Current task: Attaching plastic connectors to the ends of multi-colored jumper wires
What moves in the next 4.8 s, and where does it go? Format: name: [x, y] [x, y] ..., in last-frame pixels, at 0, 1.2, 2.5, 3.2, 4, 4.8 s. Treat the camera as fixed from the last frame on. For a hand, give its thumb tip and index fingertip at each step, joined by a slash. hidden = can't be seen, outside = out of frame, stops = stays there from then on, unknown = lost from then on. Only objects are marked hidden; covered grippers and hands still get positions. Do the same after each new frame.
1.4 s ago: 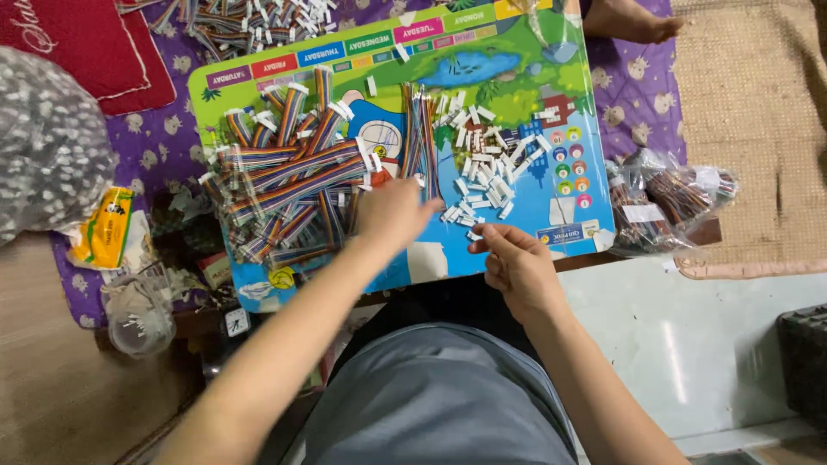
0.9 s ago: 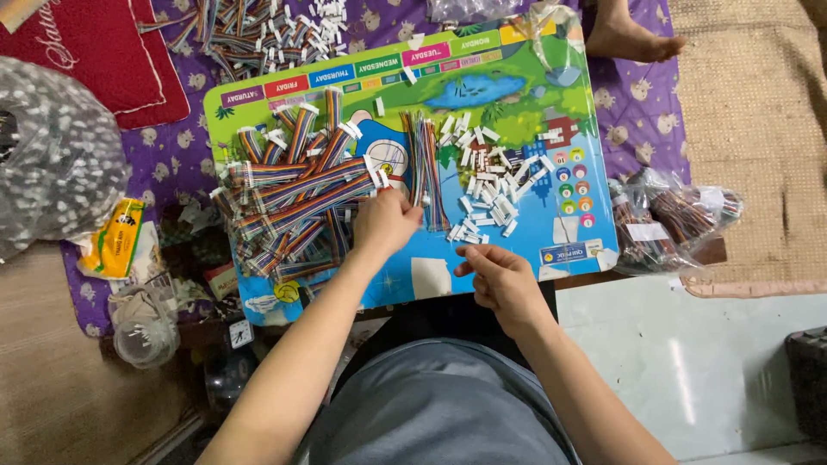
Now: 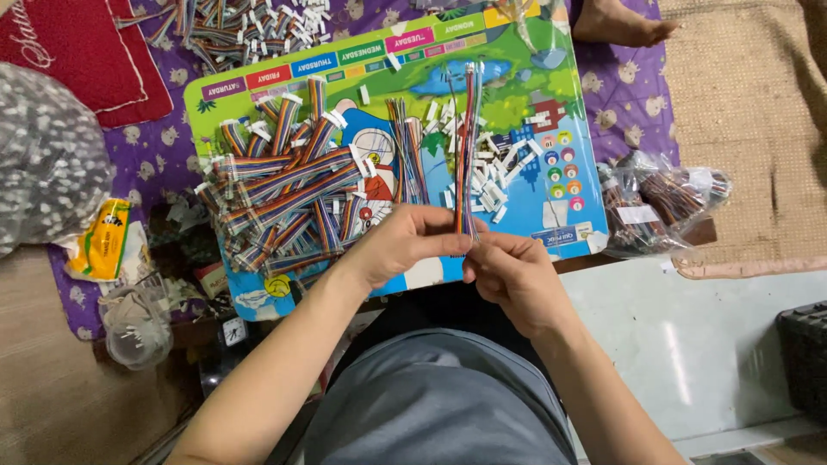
multi-colored ribbon cable: [467, 161] [434, 301] [424, 275] [403, 294] [394, 305] [395, 297]
small white plastic connector: hidden hidden hidden [483, 244] [477, 276] [476, 272]
left hand: [481, 248]/[482, 251] [465, 264]/[463, 270] [473, 231]/[477, 253] [460, 261]/[459, 282] [456, 299]/[457, 307] [450, 295]/[453, 303]
right hand: [469, 242]/[460, 253] [484, 230]/[473, 258] [497, 200]/[468, 227] [482, 253]/[474, 218] [483, 284]/[470, 264] [483, 279]/[468, 259]

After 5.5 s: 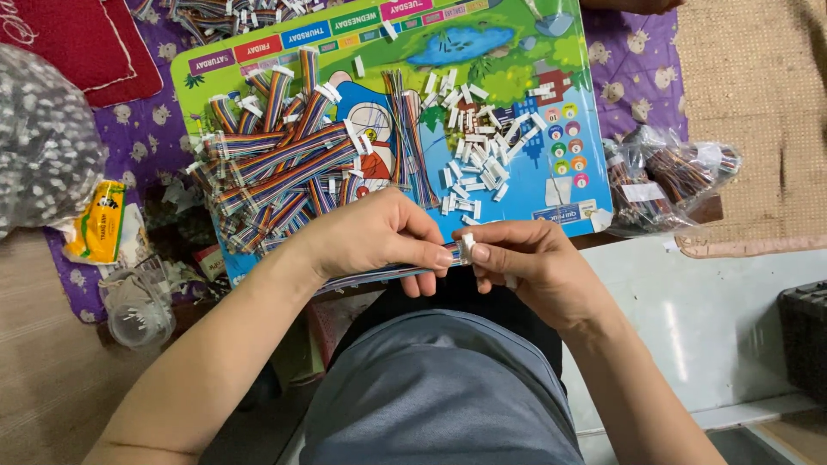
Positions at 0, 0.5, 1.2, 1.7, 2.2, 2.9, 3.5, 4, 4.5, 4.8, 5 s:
multi-colored ribbon cable: [385, 273] [385, 269] [383, 266] [387, 261] [376, 254] [375, 244] [378, 244] [385, 256] stops
small white plastic connector: [468, 245] [469, 244] [467, 230] [465, 231] [457, 237] [461, 228] [463, 229] [465, 237] stops
left hand: [443, 268]/[446, 276] [446, 263]/[446, 272] [447, 246]/[459, 259] [443, 238]/[448, 252] [439, 242]/[443, 260] [447, 232]/[437, 250] [443, 211]/[454, 215] [446, 230]/[438, 235] [451, 230]/[440, 238] [450, 231]/[437, 239] [448, 234]/[434, 242]
right hand: [474, 254]/[460, 235] [478, 250]/[465, 235] [468, 234]/[463, 224] [463, 233]/[461, 229] [458, 244]/[456, 235] [461, 232]/[461, 229] [467, 231]/[462, 230] [468, 241]/[462, 235] stops

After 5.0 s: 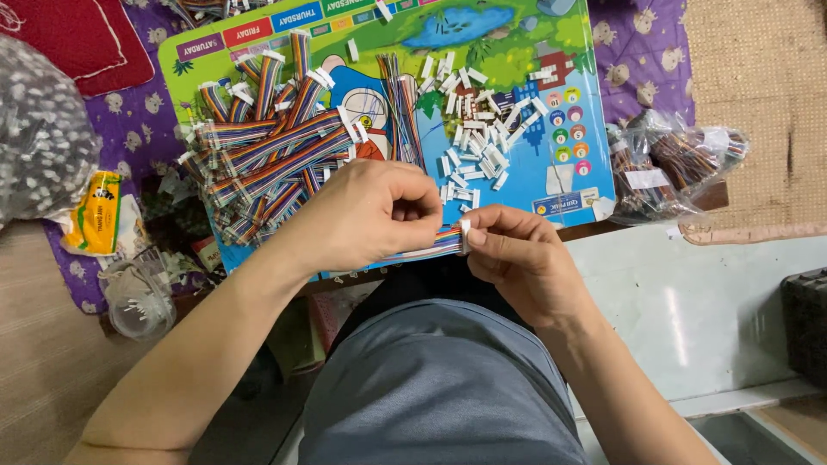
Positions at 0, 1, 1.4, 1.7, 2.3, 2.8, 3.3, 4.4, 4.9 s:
multi-colored ribbon cable: [381, 247] [366, 236] [362, 236] [359, 229] [363, 230] [334, 195] [311, 168] stops
multi-colored ribbon cable: [411, 129] [411, 129] [411, 129] [411, 129] [411, 129] [411, 129] [411, 130] [458, 95] [432, 103]
small white plastic connector: [464, 231] [461, 229] [454, 228] [457, 224] [458, 215] [391, 167] [323, 118] stops
left hand: [442, 226]/[428, 234] [446, 215]/[431, 231] [442, 213]/[428, 228] [449, 210]/[434, 224] [442, 228]/[434, 235] [368, 160]/[359, 145] [433, 178]/[416, 188] [453, 192]/[453, 216] [461, 189]/[472, 209]
right hand: [469, 235]/[457, 228] [458, 236]/[456, 232] [454, 238]/[454, 232] [456, 232]/[454, 226] [458, 220]/[455, 218] [437, 215]/[434, 218] [447, 200]/[440, 198] [445, 215]/[444, 229] [449, 215]/[451, 227]

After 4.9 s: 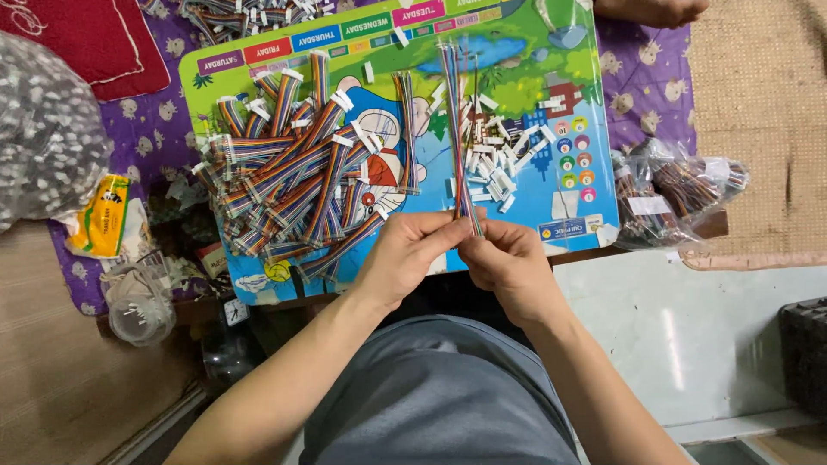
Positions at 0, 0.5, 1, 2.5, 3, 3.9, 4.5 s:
multi-colored ribbon cable: [457, 142] [450, 154] [432, 188] [446, 290] [430, 273] [386, 279] [401, 289]
left hand: [475, 217]/[485, 236] [471, 217]/[482, 233] [451, 178]/[459, 185] [503, 234]/[490, 251] [478, 225]/[480, 242] [469, 278]/[470, 287] [455, 276]/[452, 289]
right hand: [460, 239]/[462, 251] [452, 248]/[462, 264] [452, 269]/[455, 283] [488, 200]/[483, 202] [498, 198]/[477, 191] [471, 270]/[464, 257] [484, 264]/[470, 245]

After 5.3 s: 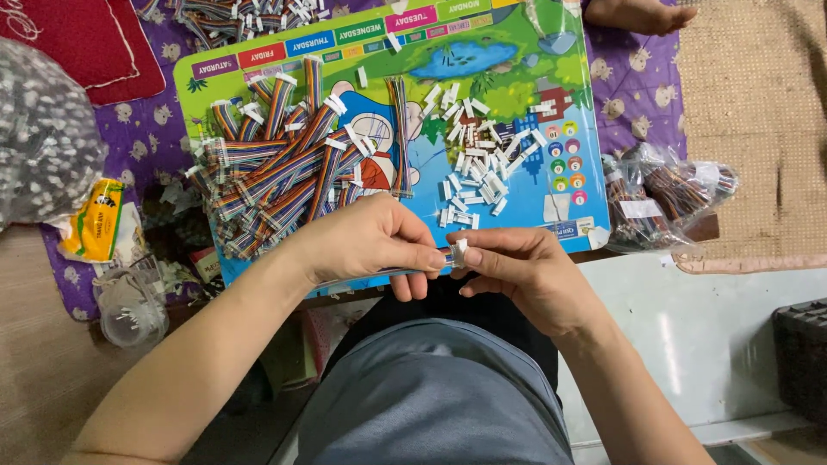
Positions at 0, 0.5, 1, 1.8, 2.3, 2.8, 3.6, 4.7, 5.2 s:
multi-colored ribbon cable: [377, 271] [376, 274] [381, 281] [376, 281] [370, 265] [384, 275] [368, 264] [360, 260] [309, 245]
small white plastic connector: [460, 252] [461, 267] [461, 271] [455, 264] [458, 258] [466, 260] [463, 257] [450, 251] [374, 215]
left hand: [437, 265]/[437, 280] [434, 276]/[436, 290] [436, 279]/[435, 296] [437, 275]/[437, 289] [436, 269]/[442, 287] [439, 250]/[443, 264] [439, 254]/[443, 273] [433, 253]/[425, 261] [365, 214]/[369, 226]
right hand: [467, 259]/[454, 242] [468, 270]/[455, 256] [465, 269]/[452, 257] [452, 268]/[451, 257] [455, 261]/[453, 252] [465, 259]/[459, 251] [453, 261]/[453, 255] [452, 252]/[446, 247] [469, 229]/[470, 218]

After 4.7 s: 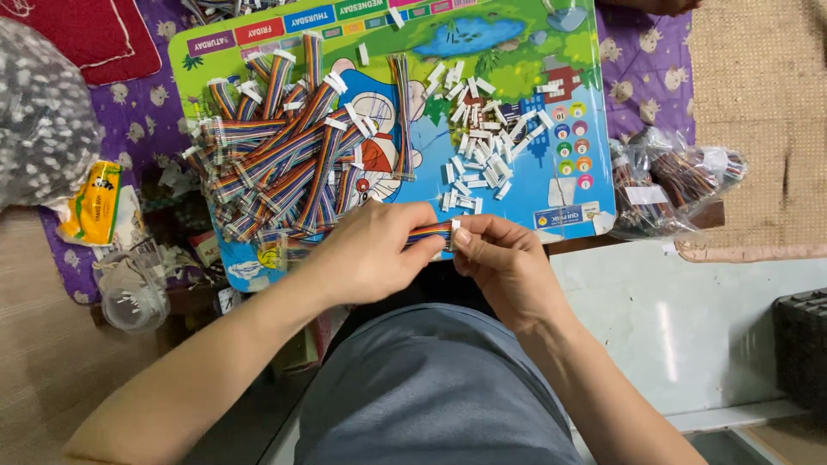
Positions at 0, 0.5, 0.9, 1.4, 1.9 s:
multi-colored ribbon cable: [362, 240] [309, 226] [325, 173] stops
multi-colored ribbon cable: [403, 116] [403, 116] [399, 115] [425, 121] [434, 109]
small white plastic connector: [455, 231] [376, 195] [359, 125] stops
left hand: [436, 235]/[428, 243] [367, 195]/[371, 208] [418, 177]/[389, 160] [425, 147]/[418, 155] [436, 192]/[453, 178]
right hand: [456, 234]/[450, 229] [473, 212]/[474, 200] [445, 210]/[445, 198] [451, 188]/[444, 171] [433, 197]/[443, 224]

